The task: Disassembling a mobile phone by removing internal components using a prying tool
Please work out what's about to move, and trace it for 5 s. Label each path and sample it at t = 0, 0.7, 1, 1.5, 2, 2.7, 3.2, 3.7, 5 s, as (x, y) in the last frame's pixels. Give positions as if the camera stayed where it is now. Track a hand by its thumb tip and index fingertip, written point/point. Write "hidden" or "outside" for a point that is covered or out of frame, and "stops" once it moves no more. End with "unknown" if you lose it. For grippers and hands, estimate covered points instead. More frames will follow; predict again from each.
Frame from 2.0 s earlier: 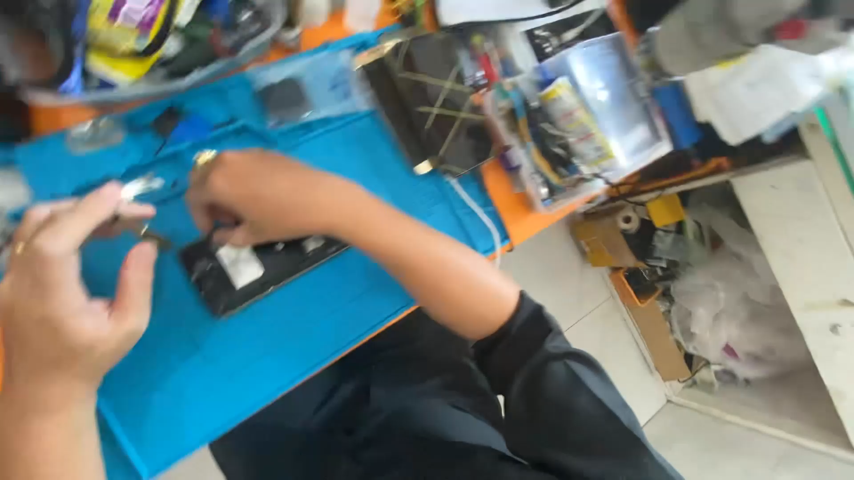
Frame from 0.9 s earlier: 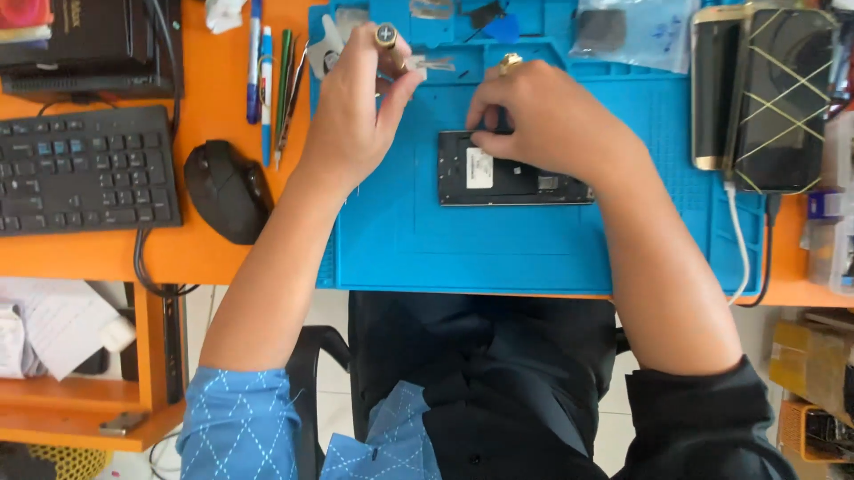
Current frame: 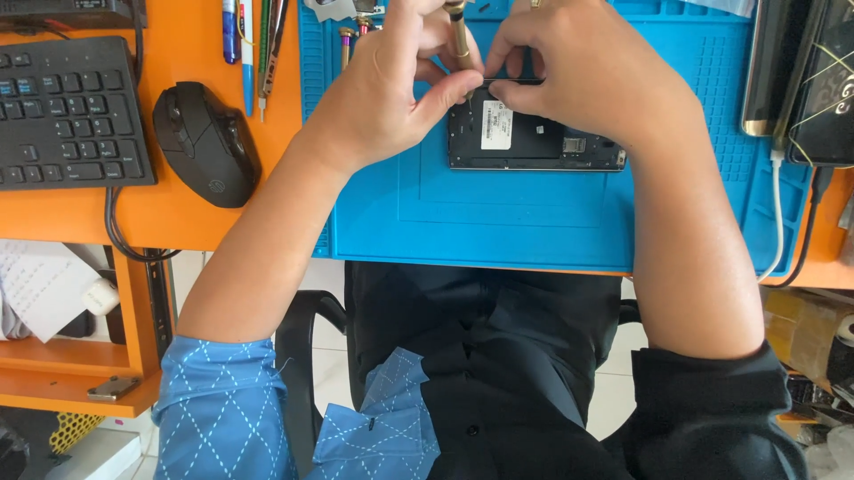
gold precision screwdriver: (462, 43) (490, 59) (482, 46) (461, 49) (439, 52) (466, 56) (467, 47) (433, 48) (421, 36)
left hand: (480, 78)/outside (483, 76)/(510, 29) (472, 81)/(478, 38) (443, 27)/(443, 19) (444, 41)/(438, 22) (470, 84)/(484, 33) (458, 73)/(474, 25) (436, 44)/(433, 30) (408, 15)/(417, 36)

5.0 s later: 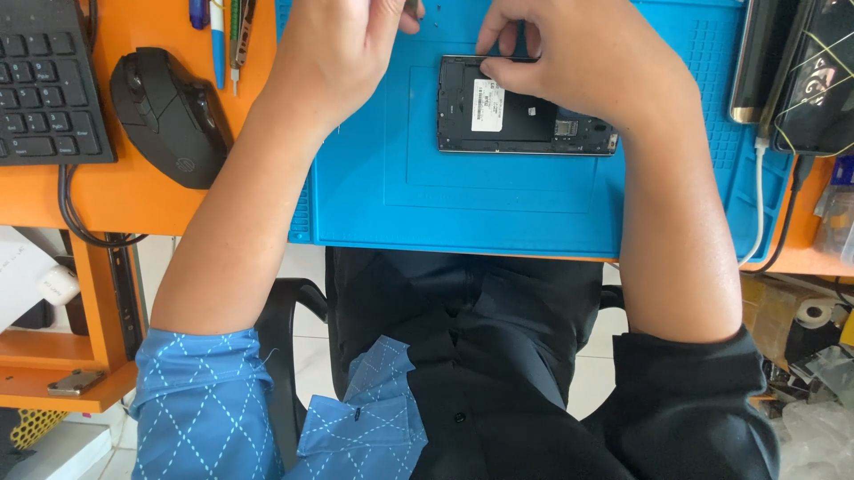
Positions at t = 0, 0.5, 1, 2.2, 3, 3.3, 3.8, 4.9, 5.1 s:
gold precision screwdriver: (412, 9) (430, 33) (461, 36) (469, 56) (419, 12) outside (462, 52) (485, 96) (480, 83)
left hand: outside/(407, 9) (436, 27)/(430, 10) (463, 69)/(489, 4) (468, 72)/(491, 32) outside outside (471, 92)/(486, 12) (472, 114)/(520, 75) (478, 99)/(516, 59)
right hand: (497, 66)/(490, 51) (496, 67)/(492, 50) (497, 63)/(491, 55) (489, 62)/(496, 54) (496, 64)/(491, 52) (497, 66)/(492, 52) (502, 62)/(496, 57) (505, 71)/(501, 67) (507, 64)/(508, 62)

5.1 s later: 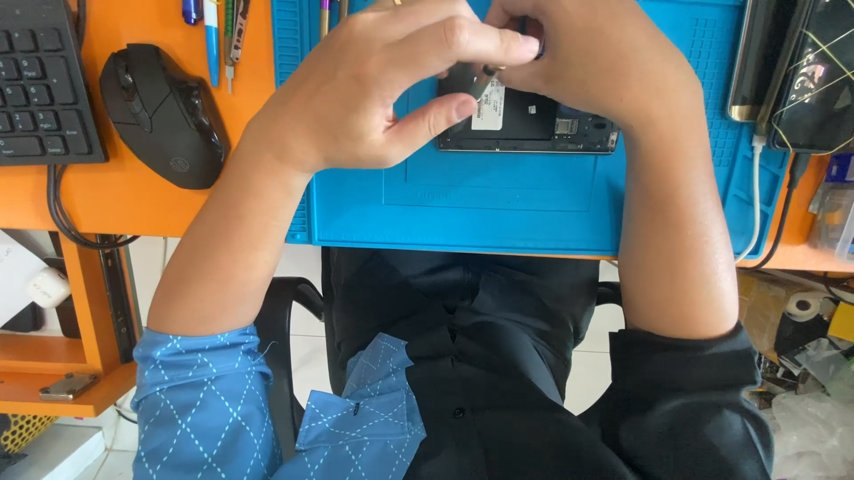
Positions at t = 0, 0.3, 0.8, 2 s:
gold precision screwdriver: (482, 81) (486, 87) (404, 11) (466, 74)
left hand: (480, 98)/(520, 57) (472, 109)/(524, 60) outside/(399, 11) (467, 106)/(491, 45)
right hand: (506, 62)/(508, 59) (504, 60)/(503, 66) (498, 62)/(490, 50) (495, 61)/(513, 45)

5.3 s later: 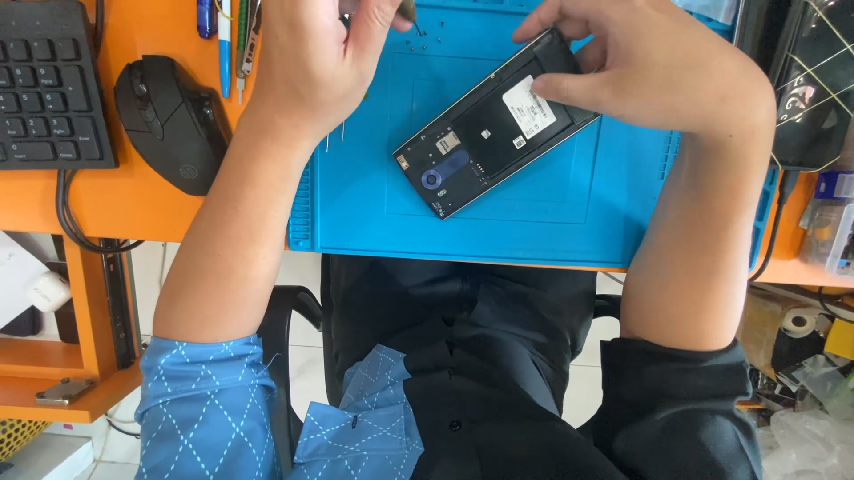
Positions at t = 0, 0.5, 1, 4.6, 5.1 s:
black phone with back cover removed: (499, 124) (493, 130) (508, 128) (574, 76) (536, 119)
gold precision screwdriver: (406, 9) (412, 7) (427, 31) outside outside
left hand: outside/(397, 4) outside (421, 16)/outside outside outside
right hand: (541, 86)/(528, 37) (530, 83)/(543, 64) (564, 83)/(577, 74) outside (444, 87)/(463, 8)

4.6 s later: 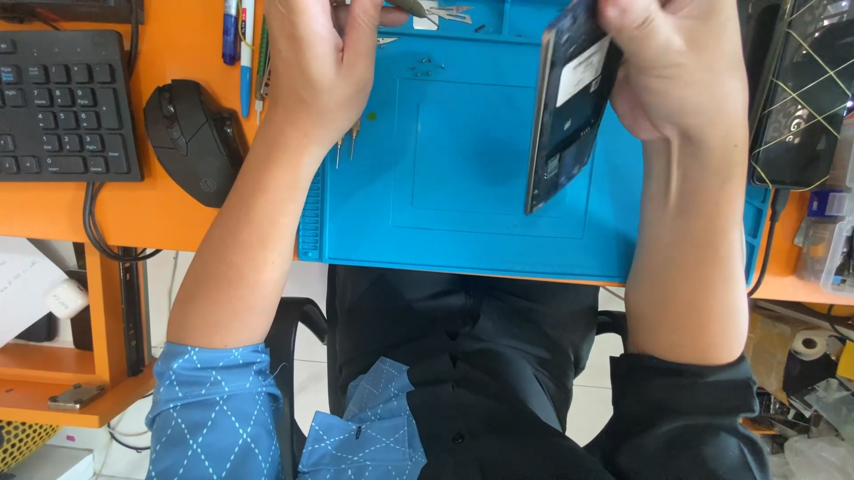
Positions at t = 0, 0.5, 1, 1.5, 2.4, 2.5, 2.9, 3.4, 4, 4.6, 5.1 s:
black phone with back cover removed: (571, 101) (536, 140) (528, 145) stops
gold precision screwdriver: (404, 7) (414, 9) (419, 21) (414, 18) (425, 32) (437, 50) (441, 47) (461, 48) (462, 56) (461, 56) (413, 25)
left hand: outside outside (391, 7)/outside (399, 5)/outside (440, 45)/(423, 0) (452, 57)/(440, 9) (456, 60)/(444, 5) (469, 58)/(478, 17) (473, 52)/(480, 28) (471, 55)/(487, 15) outside/(390, 7)
right hand: (588, 29)/(570, 21) (450, 111)/(468, 40) (450, 82)/(464, 60) (454, 71)/(466, 69) (483, 97)/(484, 81) (486, 103)/(483, 91) (485, 105)/(481, 90) (485, 106)/(481, 93) (487, 109)/(481, 97) (487, 109)/(481, 96) (490, 102)/(465, 94)

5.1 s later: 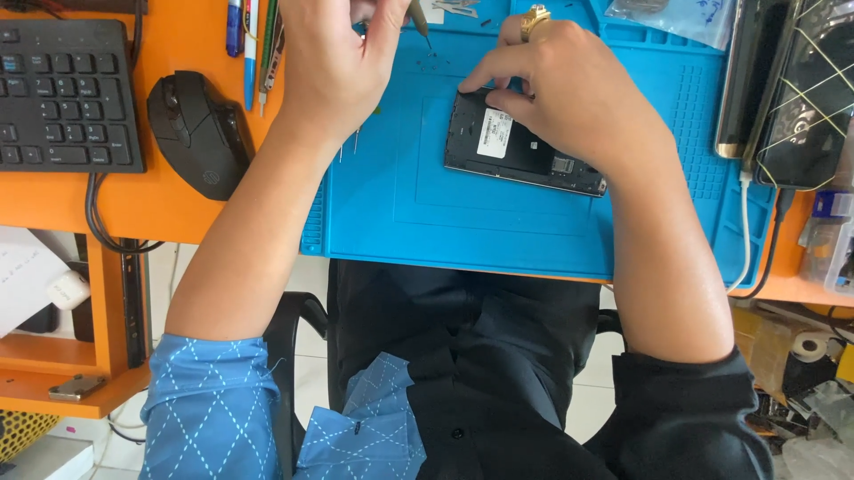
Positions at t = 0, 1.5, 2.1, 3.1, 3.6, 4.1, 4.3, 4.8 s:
gold precision screwdriver: (416, 16) outside outside (450, 112) (466, 119) (468, 113) (468, 122) (467, 128)
left hand: outside outside outside (469, 114)/(465, 108) (481, 122)/(482, 112) (480, 134)/(491, 120) (482, 154)/(492, 130) (479, 154)/(492, 140)
right hand: (493, 96)/(468, 88) (460, 70)/(473, 67) (459, 70)/(479, 69) (493, 103)/(489, 88) (486, 99)/(489, 87) (489, 107)/(486, 98) stops

